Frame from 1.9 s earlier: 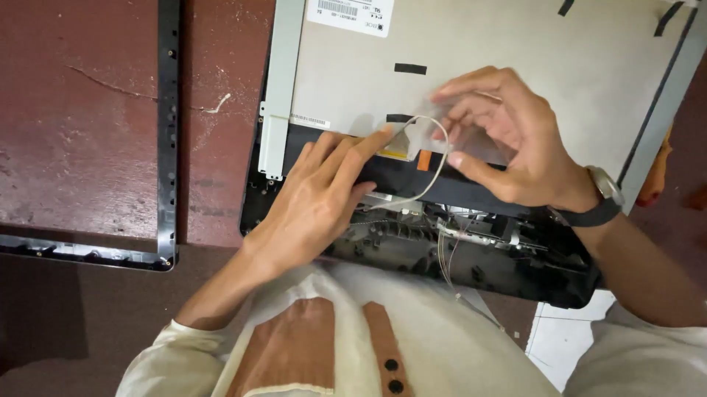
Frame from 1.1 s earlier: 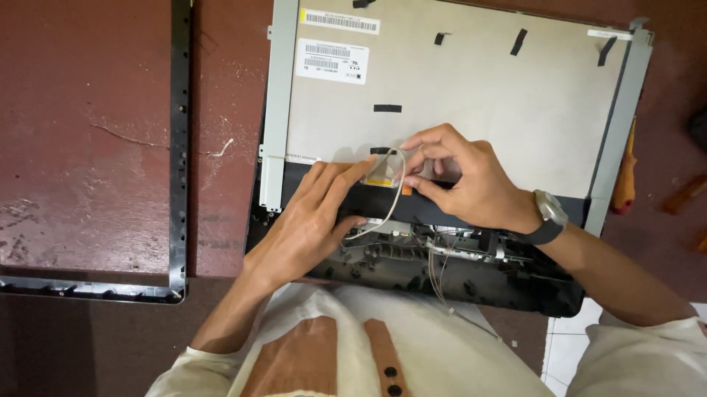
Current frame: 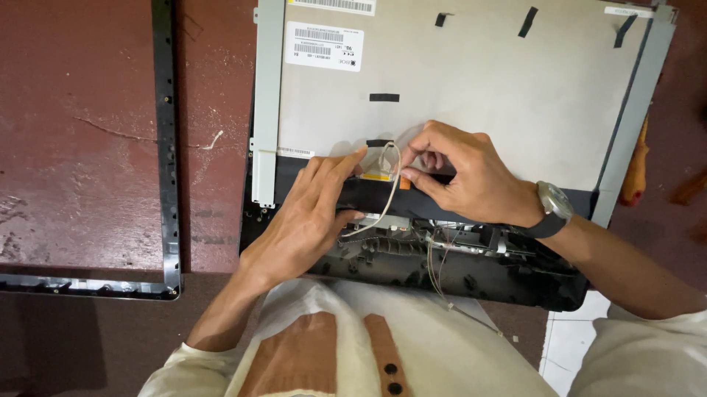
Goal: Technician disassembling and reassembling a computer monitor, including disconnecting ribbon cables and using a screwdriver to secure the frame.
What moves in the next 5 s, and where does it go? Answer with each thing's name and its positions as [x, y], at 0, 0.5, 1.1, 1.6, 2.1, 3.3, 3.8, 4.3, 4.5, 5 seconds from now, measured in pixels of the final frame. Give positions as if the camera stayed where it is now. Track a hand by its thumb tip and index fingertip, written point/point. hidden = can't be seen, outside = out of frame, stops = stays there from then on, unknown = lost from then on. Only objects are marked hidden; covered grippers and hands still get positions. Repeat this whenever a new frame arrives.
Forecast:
LCD panel with metal frame: [451, 105] [451, 105] [451, 105] [451, 105] [451, 105] [451, 105] [451, 113] [434, 87] [447, 99] [477, 95]
white display cable with flat yellow connector: [397, 157] [396, 158] [394, 161] [393, 162] [385, 175] stops
left hand: [359, 208]/[361, 150] [363, 211]/[353, 149] [356, 211]/[366, 151] [362, 214]/[360, 150] [373, 211]/[367, 156] [329, 187]/[319, 164] [294, 135]/[257, 80] [267, 81]/[247, 40] [246, 71]/[259, 72] [192, 157]/[207, 52]
right hand: [401, 175]/[407, 164] [401, 175]/[409, 161] [401, 176]/[407, 169] [401, 181]/[408, 170] [597, 143]/[621, 129] [508, 368]/[508, 345] [650, 167]/[649, 142] [647, 111]/[662, 90] [639, 108]/[664, 84] outside

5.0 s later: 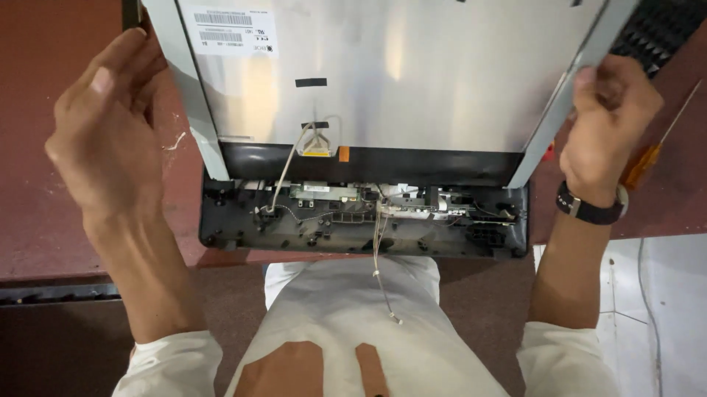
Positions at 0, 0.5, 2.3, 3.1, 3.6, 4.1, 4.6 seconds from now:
LCD panel with metal frame: [378, 72] [388, 56] [439, 88] [458, 90] [495, 126] [473, 188] [482, 194]
thin wire bundle with small white plug: [376, 262] [376, 262] [376, 262] [537, 196] [567, 210] [591, 242] [577, 252]
left hand: [112, 82]/[139, 35] [64, 132]/[55, 3] [497, 57]/[503, 11] [578, 80]/outside [700, 137]/[651, 91] [598, 205]/[601, 191] [614, 221]/[608, 209]
right hand: [584, 64]/[580, 69] [683, 68]/[676, 101] [395, 313]/[377, 310] [686, 197]/[680, 174] [685, 196]/[693, 185] [695, 256]/outside [703, 262]/[693, 256]

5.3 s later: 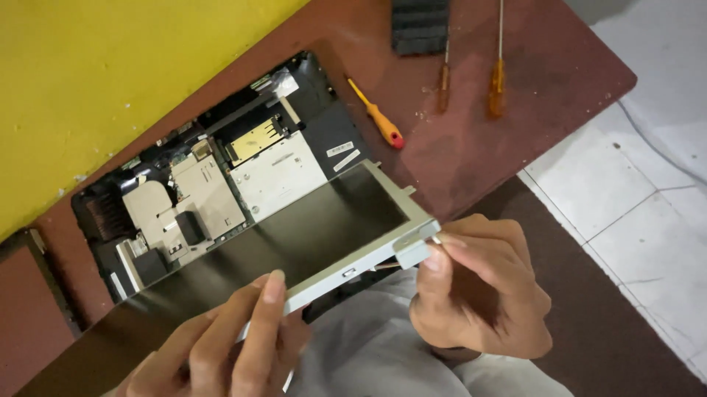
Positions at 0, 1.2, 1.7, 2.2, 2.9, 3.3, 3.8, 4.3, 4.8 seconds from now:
LCD panel with metal frame: [237, 281] [244, 285] [244, 285] [243, 283] [172, 278] [138, 287] [120, 293] [104, 301] [120, 302]
thin wire bundle with small white plug: [387, 266] [393, 277] [392, 277] [394, 278] [363, 204] [355, 185] [341, 183] [341, 186] [347, 188]
left hand: [289, 305]/[274, 282] [304, 318]/[285, 296] [309, 322]/[283, 301] [312, 324]/[284, 302] [268, 226]/[242, 201] [260, 216]/[227, 188] [252, 196]/[215, 173] [250, 203]/[217, 180] [259, 208]/[225, 183]
right hand: [433, 246]/[451, 241] [439, 256]/[456, 253] [438, 251]/[465, 231] [437, 250]/[471, 234] [403, 158]/[410, 142] [379, 130]/[398, 80] [367, 110]/[363, 108] [373, 115]/[370, 121] [375, 124]/[378, 120]

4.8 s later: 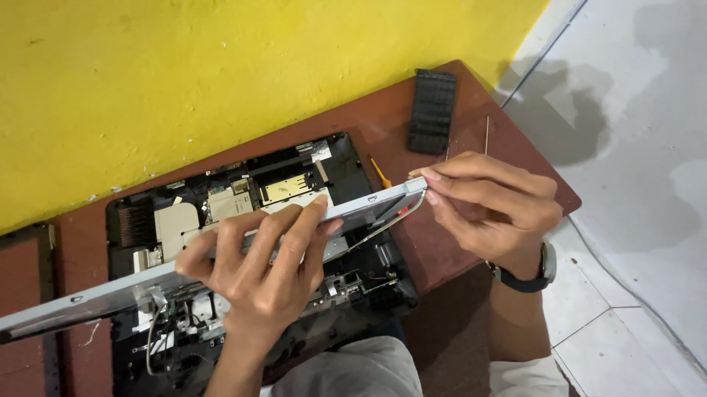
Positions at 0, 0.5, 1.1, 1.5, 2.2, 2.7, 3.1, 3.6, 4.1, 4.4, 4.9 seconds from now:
LCD panel with metal frame: [226, 265] [227, 264] [212, 353] [261, 351] [322, 334] [264, 283] [244, 238] [252, 226] [256, 240] stops
left hand: [340, 219]/[320, 199] [338, 225]/[322, 205] [355, 352]/[363, 324] outside/[367, 379] outside [75, 371]/[94, 349] [100, 291]/[118, 286] [121, 276]/[123, 265] [126, 287]/[118, 280] [128, 288]/[125, 280] [129, 294]/[120, 285]
right hand: [422, 183]/[428, 179] [426, 184]/[428, 188] [445, 278]/[424, 235] [464, 314]/[434, 278] [510, 313]/[496, 313] [426, 242]/[425, 246] [365, 205]/[358, 171] [369, 189]/[372, 159] [374, 199]/[380, 171] [370, 195]/[373, 168] [364, 191]/[365, 168]

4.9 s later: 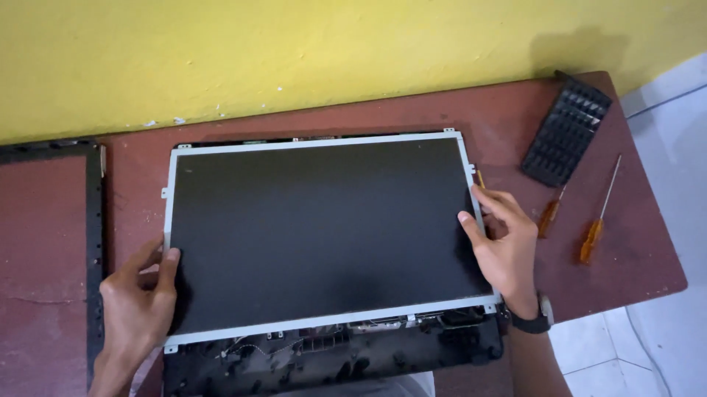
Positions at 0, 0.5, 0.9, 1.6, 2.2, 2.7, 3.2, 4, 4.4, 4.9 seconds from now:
left hand: [173, 255]/[161, 238] [176, 255]/[164, 237] [174, 255]/[162, 236] [177, 256]/[164, 236] [175, 256]/[164, 234] [175, 255]/[163, 234] [180, 256]/[170, 235] [177, 250]/[167, 271] [179, 246]/[165, 283] [180, 244]/[165, 278]
right hand: [464, 213]/[472, 186] [464, 215]/[468, 189] [465, 215]/[470, 190] [464, 212]/[470, 185] [466, 217]/[470, 193] [465, 220]/[468, 197] [467, 235]/[476, 196] [403, 325]/[364, 280] [351, 328]/[334, 287] [348, 330]/[305, 296]

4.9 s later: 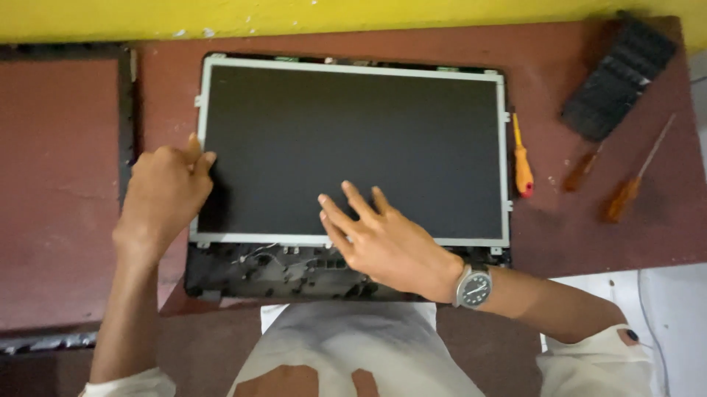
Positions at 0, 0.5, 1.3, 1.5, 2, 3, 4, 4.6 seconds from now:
LCD panel with metal frame: [353, 152] [354, 150] [353, 154] [349, 155] [337, 155] [314, 154] [331, 152] [340, 155]
left hand: [206, 155]/[190, 187] [207, 158]/[202, 152] [210, 107]/[213, 71] [202, 118]/[193, 77] [206, 202]/[209, 177] [204, 251]/[213, 182] [205, 246]/[200, 170] [196, 244]/[193, 226]
right hand: [362, 256]/[323, 216] [361, 238]/[330, 218] [362, 233]/[327, 217] [359, 234]/[326, 216] [350, 246]/[311, 230] [346, 240]/[318, 234] [361, 230]/[323, 232] [518, 230]/[516, 218]

